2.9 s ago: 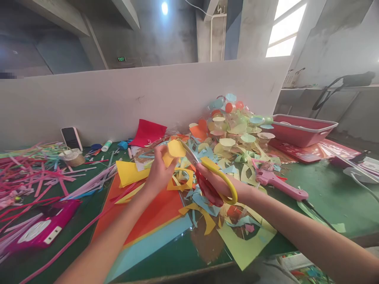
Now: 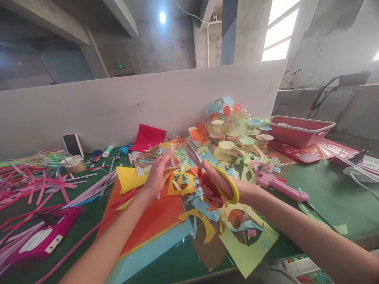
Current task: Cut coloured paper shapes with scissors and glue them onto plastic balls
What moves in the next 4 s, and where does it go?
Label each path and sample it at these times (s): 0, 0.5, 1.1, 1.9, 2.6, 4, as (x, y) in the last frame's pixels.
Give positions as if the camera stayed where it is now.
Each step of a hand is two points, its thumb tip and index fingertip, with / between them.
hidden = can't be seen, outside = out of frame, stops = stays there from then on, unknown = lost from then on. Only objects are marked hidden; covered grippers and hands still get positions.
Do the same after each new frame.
clear plastic ball piece with yellow paper disc: (169, 153) (167, 153) (171, 154) (176, 158) (171, 153) (177, 154)
left hand: (170, 153)/(174, 154) (169, 152)/(166, 152) (178, 160)/(171, 157) (178, 164)/(173, 156) (176, 159)/(170, 160) (180, 163)/(173, 157)
right hand: (201, 161)/(206, 188) (197, 165)/(206, 188) (194, 170)/(208, 196) unknown

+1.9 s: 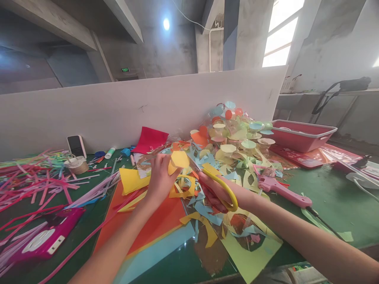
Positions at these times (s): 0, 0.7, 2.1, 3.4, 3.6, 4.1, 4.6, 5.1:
scissors with yellow and red handles: (210, 181) (210, 182) (210, 180) (203, 172) (203, 182) (208, 186) stops
clear plastic ball piece with yellow paper disc: (179, 160) (174, 156) (180, 156) (170, 159) (170, 159) (184, 160) (193, 167) (193, 170)
left hand: (180, 166)/(175, 159) (179, 162)/(172, 163) (183, 166)/(176, 159) (175, 159)/(171, 157) (174, 157)/(172, 156) (184, 164)/(189, 161) (190, 171)/(198, 169) (192, 172)/(201, 173)

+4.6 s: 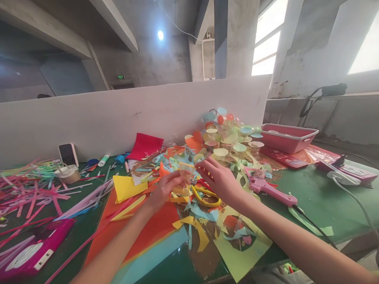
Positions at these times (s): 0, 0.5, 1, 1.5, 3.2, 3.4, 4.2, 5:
clear plastic ball piece with yellow paper disc: (186, 172) (186, 175) (187, 176) (187, 143) hidden hidden hidden hidden
clear plastic half ball: hidden hidden hidden hidden hidden hidden (173, 128) (198, 173)
left hand: (183, 176)/(192, 174) (185, 177)/(194, 177) (187, 178)/(194, 179) (179, 170)/(185, 171) (183, 178)/(191, 181) (184, 180)/(192, 183) (176, 171)/(174, 165) (193, 183)/(190, 168)
right hand: (199, 170)/(196, 170) (199, 170)/(197, 169) (195, 173)/(187, 168) (197, 151)/(192, 152) (179, 139)/(181, 136) (180, 140)/(182, 137) (175, 129)/(178, 130) (201, 174)/(199, 175)

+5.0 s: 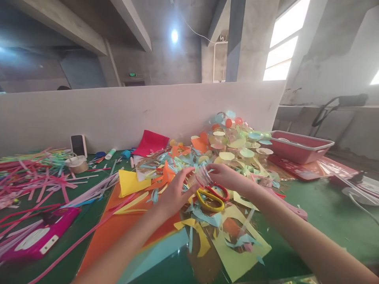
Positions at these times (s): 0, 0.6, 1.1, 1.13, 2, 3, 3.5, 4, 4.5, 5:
clear plastic half ball: (203, 175) (217, 162) (219, 162) (219, 163) (218, 163) (215, 165) (218, 168) (221, 170) (226, 172) (226, 172)
yellow paper sheet: (131, 182) (131, 182) (131, 182) (131, 182) (131, 182) (131, 182) (133, 182) (142, 148) (187, 172) (196, 177)
left hand: (196, 185)/(195, 169) (193, 181)/(193, 167) (192, 183)/(194, 171) (191, 183)/(194, 171) (192, 184)/(194, 175) (177, 168)/(180, 163) (131, 166)/(128, 169) (140, 153)/(145, 145) (178, 166)/(176, 161) (186, 169)/(187, 169)
right hand: (206, 176)/(203, 177) (223, 162)/(222, 163) (220, 166)/(221, 167) (220, 166)/(221, 167) (222, 164)/(219, 165) (224, 163)/(219, 159) (223, 165)/(220, 162) (214, 162)/(210, 162) (196, 173)/(191, 177) (198, 173)/(194, 172)

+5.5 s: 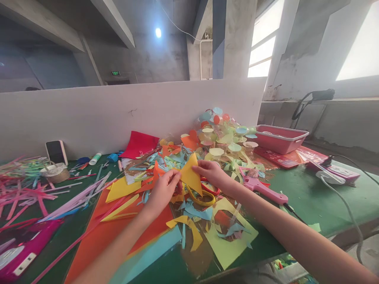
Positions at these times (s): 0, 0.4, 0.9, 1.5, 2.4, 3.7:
yellow paper sheet: (191, 174) (191, 175) (190, 175) (189, 171) (180, 184) (185, 183)
left hand: (182, 173)/(181, 182) (186, 176)/(181, 186) (184, 173)/(181, 188) (181, 171)/(179, 182) (190, 182)/(188, 181) (184, 177)/(177, 186)
right hand: (191, 167)/(193, 172) (191, 166)/(198, 174) (190, 168)/(195, 173) (188, 170)/(194, 178) (189, 185)/(187, 190) (186, 177)/(198, 185)

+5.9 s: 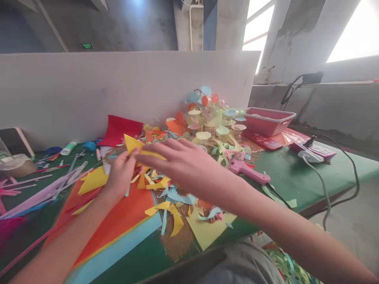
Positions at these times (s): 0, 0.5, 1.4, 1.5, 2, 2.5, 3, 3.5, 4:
yellow paper sheet: (137, 148) (152, 161) (158, 157) (158, 159) (161, 159) (162, 159) (159, 155) stops
left hand: (143, 150)/(141, 157) (151, 154)/(154, 162) (161, 163)/(159, 175) (161, 163)/(159, 175) (165, 167)/(155, 178) (165, 167)/(157, 179) (161, 164)/(155, 176) (160, 161)/(158, 173) (164, 164)/(160, 173)
right hand: (165, 167)/(140, 159) (167, 159)/(157, 159) (159, 162)/(163, 159) (158, 161)/(163, 164) (162, 158)/(167, 163) (164, 158)/(168, 164) (159, 162)/(167, 167) (154, 166)/(160, 169) (160, 161)/(161, 165)

